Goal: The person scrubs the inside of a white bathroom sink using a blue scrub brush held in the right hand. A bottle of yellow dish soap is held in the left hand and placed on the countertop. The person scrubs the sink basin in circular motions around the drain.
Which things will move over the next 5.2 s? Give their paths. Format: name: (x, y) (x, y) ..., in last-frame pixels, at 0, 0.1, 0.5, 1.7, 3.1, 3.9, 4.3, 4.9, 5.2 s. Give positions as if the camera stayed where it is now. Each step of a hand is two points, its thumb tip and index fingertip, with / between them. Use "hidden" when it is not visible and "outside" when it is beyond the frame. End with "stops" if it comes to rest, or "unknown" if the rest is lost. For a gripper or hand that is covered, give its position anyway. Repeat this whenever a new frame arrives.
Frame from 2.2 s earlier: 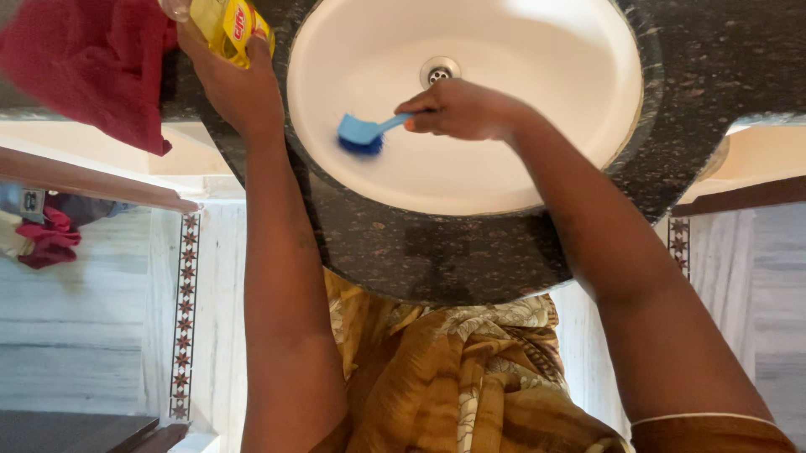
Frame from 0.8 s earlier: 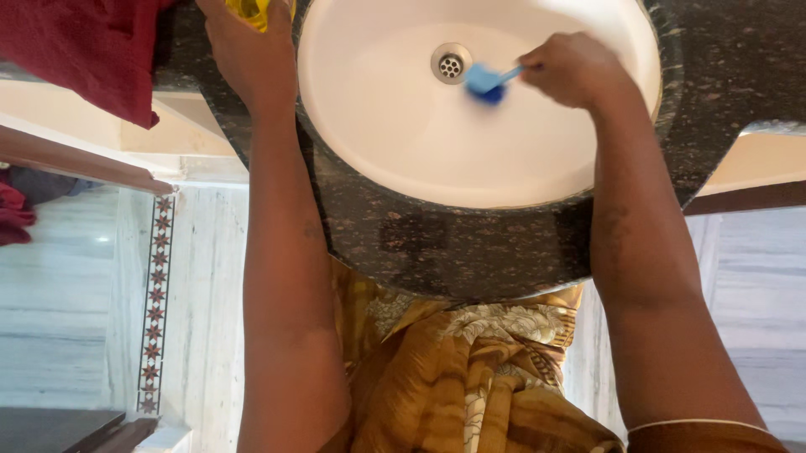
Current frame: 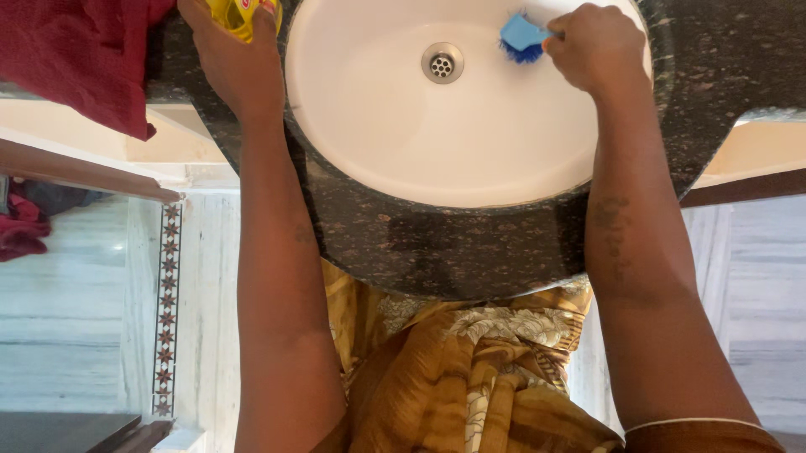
blue scrub brush: (524, 37) (500, 65) (509, 66) (417, 94) (496, 33) (447, 61) (500, 36) (452, 73) (471, 56)
right hand: (546, 41)/(549, 21) (518, 74)/(512, 57) (528, 70)/(527, 64) (463, 85)/(459, 77) (516, 45)/(516, 39) (472, 79)/(466, 69) (521, 55)/(516, 70) (493, 74)/(486, 77) (504, 70)/(492, 64)

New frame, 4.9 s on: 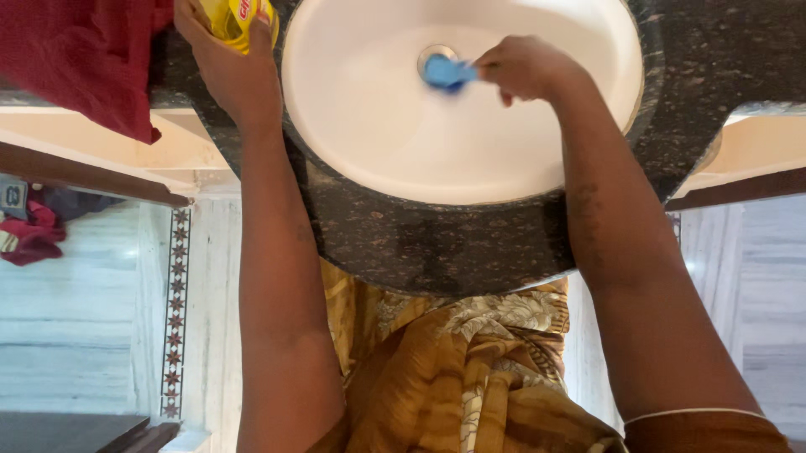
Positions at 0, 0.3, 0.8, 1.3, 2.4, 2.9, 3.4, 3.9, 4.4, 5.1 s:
blue scrub brush: (446, 73) (465, 56) (534, 53) (527, 53) (492, 68) (346, 123) (425, 88) (401, 46) (407, 69) (407, 129)
yellow dish soap bottle: (237, 20) (235, 17) (230, 21) (228, 4) (217, 16) (186, 109) (199, 107) stops
left hand: (258, 18)/outside (258, 15)/outside (255, 23)/outside (257, 27)/(160, 4) (252, 37)/outside (232, 132)/(168, 113) (261, 171)/(208, 158) (419, 59)/(428, 87) (387, 94)/(383, 96) (374, 137)/(381, 113)
right hand: (486, 73)/(480, 77) (498, 69)/(485, 63) (571, 30)/(563, 30) (554, 41)/(546, 40) (538, 57)/(526, 56) (409, 119)/(403, 118) (454, 97)/(450, 104) (430, 85)/(417, 88) outside (602, 186)/(605, 169)

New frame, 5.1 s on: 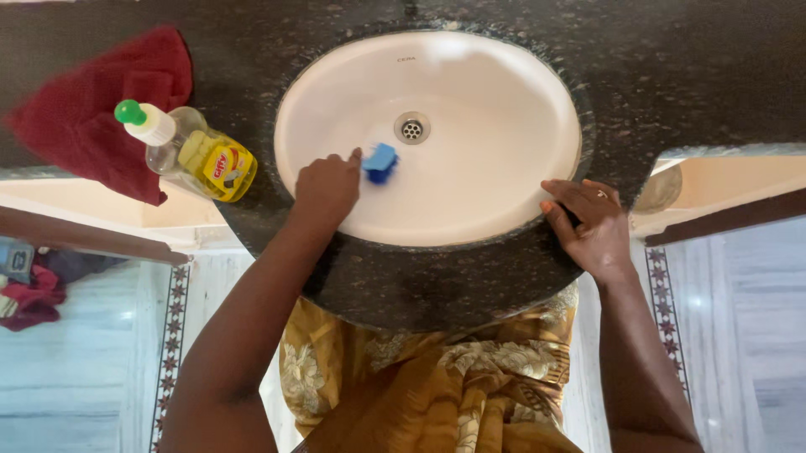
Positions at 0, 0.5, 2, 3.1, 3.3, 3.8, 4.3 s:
blue scrub brush: (379, 161) (460, 168) (381, 101) (368, 100) (439, 153) (374, 140) (349, 138)
left hand: (349, 169)/(356, 149) (420, 192)/(431, 161) (376, 118)/(374, 125) (358, 104)/(360, 111) (417, 164)/(417, 158) (355, 135)/(357, 135) (334, 121)/(335, 128)
right hand: (545, 199)/(547, 185) (581, 222)/(557, 215) (601, 228)/(568, 218) stops

